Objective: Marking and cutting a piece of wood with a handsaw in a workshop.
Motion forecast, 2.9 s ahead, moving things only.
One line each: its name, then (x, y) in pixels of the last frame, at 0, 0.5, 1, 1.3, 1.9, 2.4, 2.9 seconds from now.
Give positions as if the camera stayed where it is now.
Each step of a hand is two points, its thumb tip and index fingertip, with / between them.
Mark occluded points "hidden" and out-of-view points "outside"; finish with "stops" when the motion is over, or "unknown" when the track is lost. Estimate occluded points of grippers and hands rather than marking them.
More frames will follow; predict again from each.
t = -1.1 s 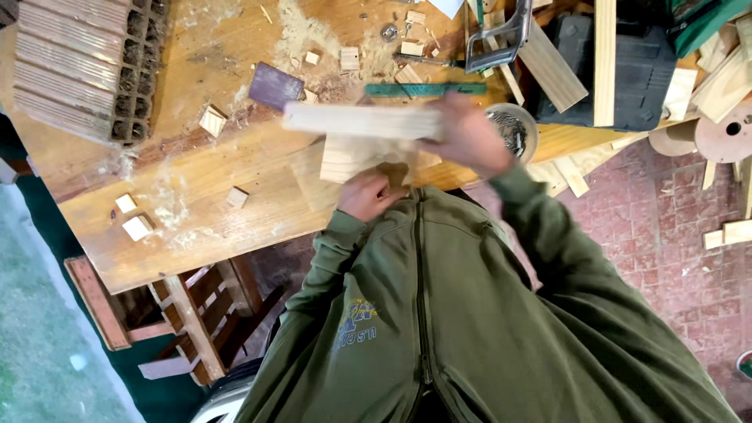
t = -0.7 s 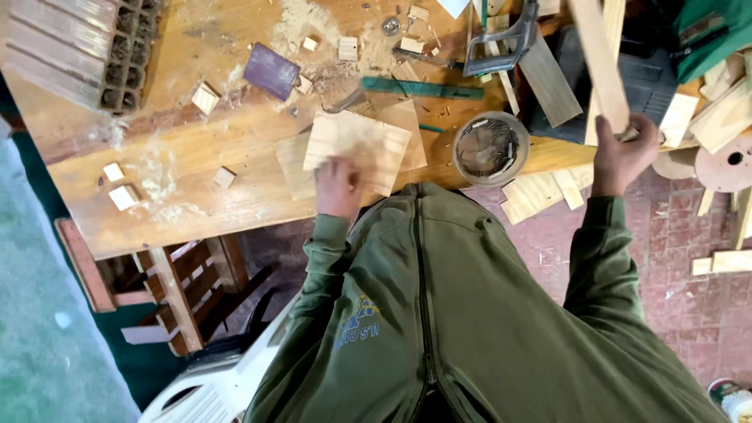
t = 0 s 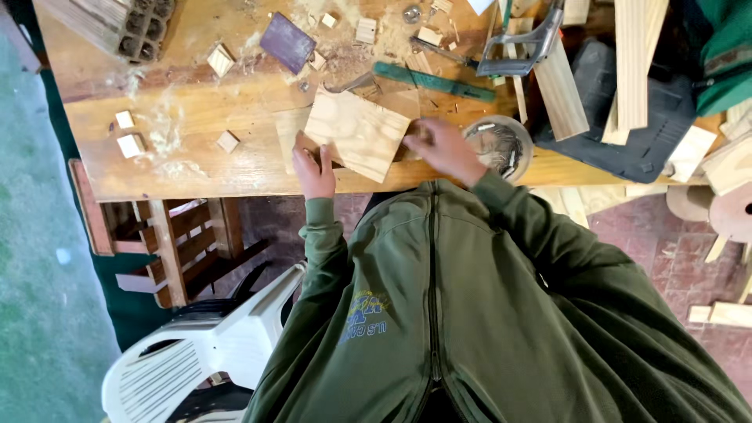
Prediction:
rectangular pale pine board: (357, 133) (339, 138) (342, 135) (343, 136) (331, 136) (358, 128) (346, 125)
wide brown wooden base piece: (403, 106) (403, 106) (402, 125) (399, 107) (385, 101) (419, 111) (408, 99)
left hand: (322, 147)/(301, 132) (286, 173)/(275, 183) (257, 166)/(279, 140) (263, 151)/(299, 150) (272, 160)/(290, 150) (302, 119)/(299, 113) (313, 145)/(305, 129)
right hand: (405, 136)/(412, 127) (395, 117)/(417, 96) (387, 119)/(401, 117) (378, 99)/(392, 97) (364, 94)/(389, 87) (398, 108)/(412, 108) (393, 119)/(401, 121)

